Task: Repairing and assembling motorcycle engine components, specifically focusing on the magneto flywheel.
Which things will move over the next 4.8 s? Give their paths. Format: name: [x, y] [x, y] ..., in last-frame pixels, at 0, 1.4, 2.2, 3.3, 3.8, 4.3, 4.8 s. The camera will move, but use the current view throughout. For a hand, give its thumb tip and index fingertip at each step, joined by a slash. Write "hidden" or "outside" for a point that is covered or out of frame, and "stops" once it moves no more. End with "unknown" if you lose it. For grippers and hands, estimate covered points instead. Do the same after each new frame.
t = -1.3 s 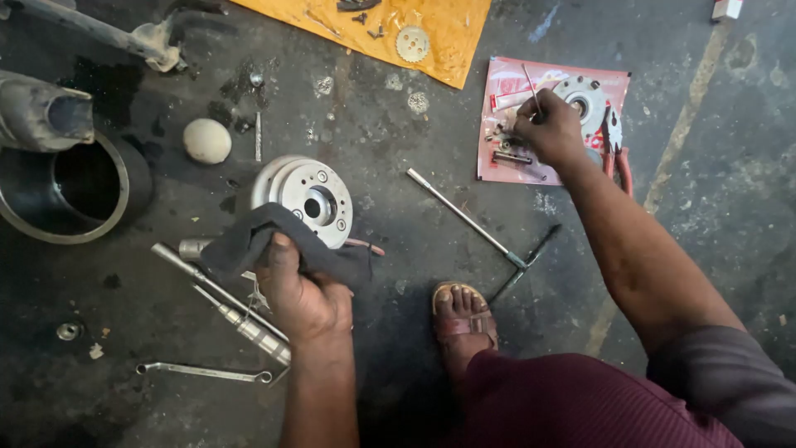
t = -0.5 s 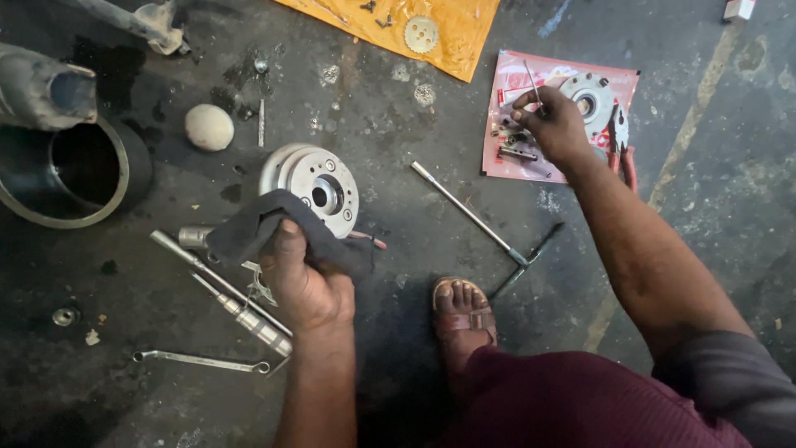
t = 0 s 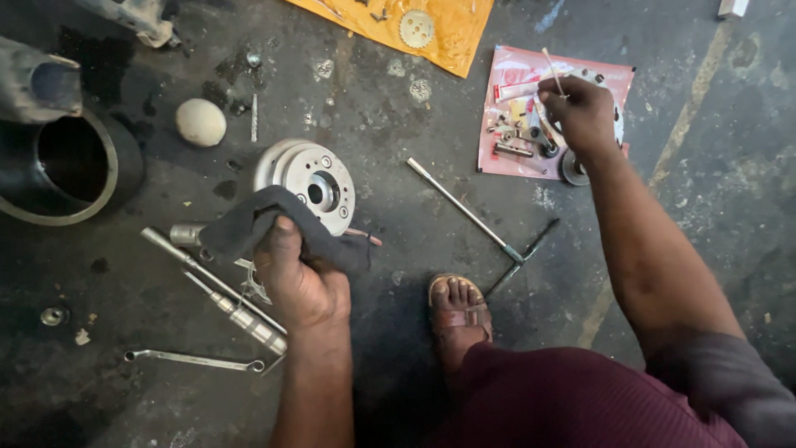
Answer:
round silver magneto flywheel: [307, 188] [272, 209] [249, 245] [308, 248] [323, 230] [336, 225] [327, 237]
dark grey cloth: [281, 224] [247, 278] [233, 324] [287, 313] [304, 300] [292, 272] [306, 299]
thin green-handled screwdriver: [558, 85] [406, 237] [341, 297] [378, 272] [419, 345] [396, 312] [372, 288]
left hand: [282, 225]/[288, 198] [264, 304]/[268, 257] [282, 347]/[258, 262] [221, 322]/[259, 255] [242, 300]/[288, 226] [279, 287]/[308, 238] [252, 298]/[295, 232]
right hand: [542, 100]/[543, 93] [457, 266]/[427, 246] [447, 324]/[380, 286] [465, 253]/[393, 261] [411, 308]/[338, 280] [405, 304]/[360, 270] [369, 310]/[328, 289]

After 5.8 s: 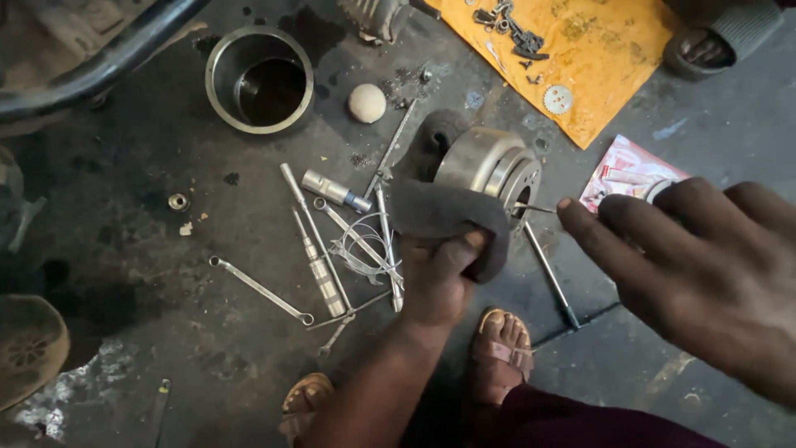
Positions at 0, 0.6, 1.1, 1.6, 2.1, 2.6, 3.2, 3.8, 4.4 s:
round silver magneto flywheel: [490, 172] [500, 170] [480, 190] [482, 202] [558, 133] [474, 187] [481, 206] [488, 218] [517, 209]
dark grey cloth: [450, 214] [465, 213] [437, 211] [444, 235] [634, 221] [461, 217] [461, 210] [467, 252] [482, 257]
thin green-handled screwdriver: [560, 213] [620, 189] [601, 202] [638, 230] [564, 204] [531, 193] [558, 224] [589, 260] hidden
left hand: [483, 235]/[457, 182] [496, 242]/[499, 219] [441, 227]/[453, 204] [421, 220]/[441, 201] [566, 235]/[597, 215] [466, 253]/[457, 240] [464, 228]/[459, 203] [433, 194]/[469, 179] [451, 183]/[518, 184]
right hand: [635, 265]/[576, 204] [580, 233]/[579, 200] [612, 238]/[554, 187] [585, 213]/[584, 195] [601, 159]/[548, 137] [517, 208]/[503, 210] [646, 228]/[639, 213] [562, 257]/[549, 246] [569, 219]/[554, 181]

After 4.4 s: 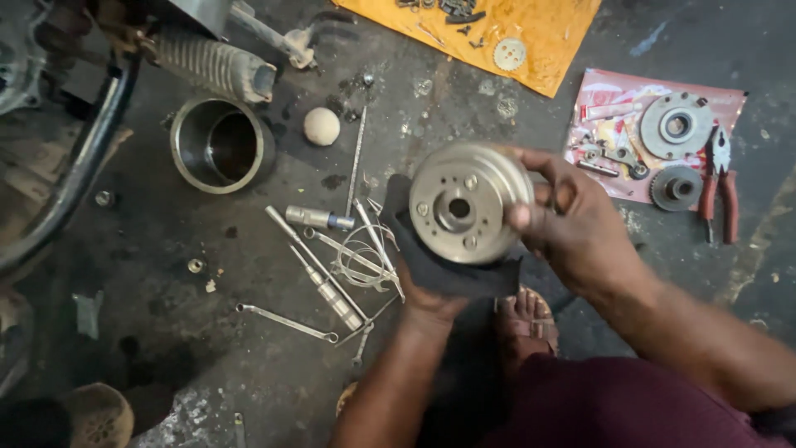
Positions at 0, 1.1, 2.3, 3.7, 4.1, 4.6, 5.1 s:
round silver magneto flywheel: [470, 204] [467, 233] [517, 208] [506, 230] [457, 231] [481, 245] [493, 250]
dark grey cloth: [445, 268] [381, 215] [456, 235] [411, 236] stops
thin green-handled screwdriver: hidden [569, 202] [595, 174] hidden hidden [627, 154] [619, 160]
left hand: [402, 197]/[466, 177] [345, 208]/[410, 177] [442, 238]/[444, 212] [414, 215]/[447, 189] [417, 225]/[443, 211] [429, 212]/[470, 215] [445, 214]/[472, 212]
right hand: [512, 209]/[501, 161] [517, 295]/[515, 229] [540, 248]/[526, 178] [561, 258]/[516, 209] [545, 211]/[535, 203] [618, 163]/[618, 155] [603, 175]/[612, 175]

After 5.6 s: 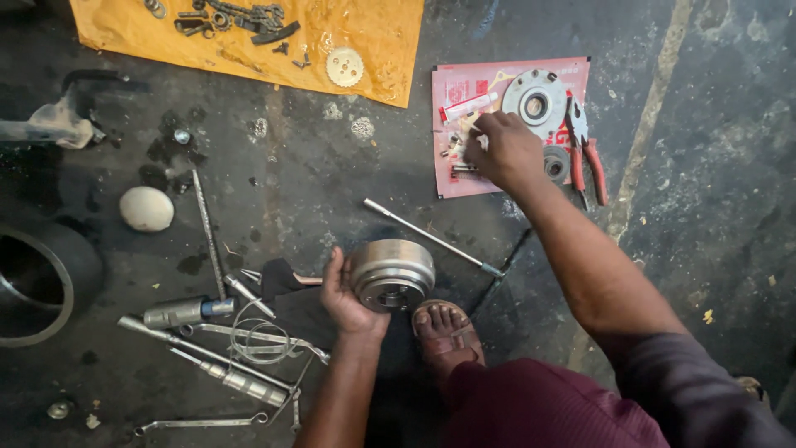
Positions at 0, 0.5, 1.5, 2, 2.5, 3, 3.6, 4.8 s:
round silver magneto flywheel: [392, 275] [399, 286] [400, 323] [389, 328] [387, 327] [388, 329] [352, 288] [309, 295]
thin green-handled screwdriver: [483, 134] [461, 138] [437, 245] [435, 250] [432, 254] [424, 260] [435, 241] [304, 294]
tiny metal spring and pin: hidden hidden [400, 264] [391, 269] [388, 271] [382, 270] [385, 273] hidden
left hand: [331, 252]/[362, 248] [355, 253]/[366, 249] [396, 283]/[391, 262] [378, 286]/[381, 271] [377, 286]/[377, 272] [373, 284]/[372, 274] [289, 286]/[329, 249] [244, 310]/[289, 259]
right hand: [472, 141]/[477, 135] [466, 148]/[457, 131] [411, 262]/[408, 249] [408, 272]/[405, 256] [402, 275]/[394, 260] [396, 277]/[387, 267] [397, 276]/[392, 264] [316, 303]/[301, 281]

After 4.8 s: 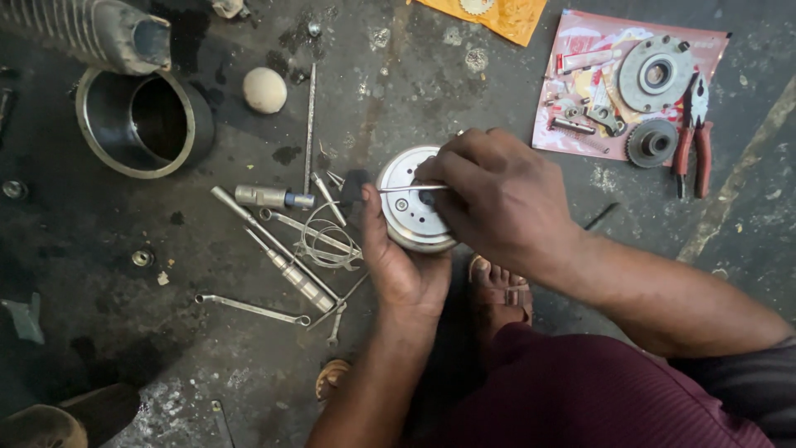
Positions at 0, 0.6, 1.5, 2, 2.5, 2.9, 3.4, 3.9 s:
round silver magneto flywheel: [418, 199] [417, 198] [382, 161] [371, 157] [362, 159] stops
thin green-handled screwdriver: [429, 188] [419, 188] [422, 172] [421, 180] [408, 178] [407, 186] [407, 190] [405, 194]
left hand: [359, 194]/[407, 161] [361, 196]/[407, 163] [294, 201]/[355, 138] [287, 201]/[341, 138] [280, 204]/[330, 141] [280, 207]/[325, 145] stops
right hand: [436, 201]/[432, 173] [433, 196]/[427, 173] [454, 196]/[449, 180] [441, 201]/[413, 178] [452, 201]/[415, 179] [447, 221]/[406, 182] [442, 217]/[415, 189] [448, 228]/[414, 196]

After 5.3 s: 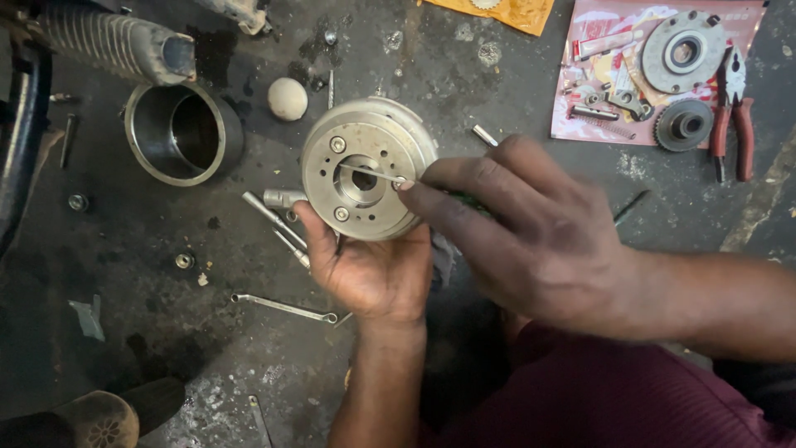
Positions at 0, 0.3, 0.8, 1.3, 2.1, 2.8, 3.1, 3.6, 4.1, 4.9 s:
round silver magneto flywheel: [368, 169] [367, 173] [368, 175] [382, 157] [446, 143] [442, 137] [439, 144] stops
thin green-handled screwdriver: [410, 184] [406, 191] [403, 198] [414, 185] [473, 149] [479, 160] [481, 165] [486, 172] [486, 169] [478, 176]
left hand: [294, 211]/[339, 156] [294, 214]/[333, 160] [294, 212]/[337, 162] [316, 195]/[351, 147] [429, 139]/[429, 133] [458, 170]/[459, 140] [466, 165]/[462, 145] [462, 165]/[460, 149] [459, 166]/[462, 147] [456, 169]/[453, 154]
right hand: [441, 215]/[418, 188] [428, 221]/[411, 193] [445, 237]/[411, 201] [453, 220]/[427, 194] [486, 171]/[477, 150] [475, 177]/[468, 159] [479, 187]/[469, 168] [546, 118]/[541, 104] [545, 115]/[548, 106] [448, 149]/[437, 143]

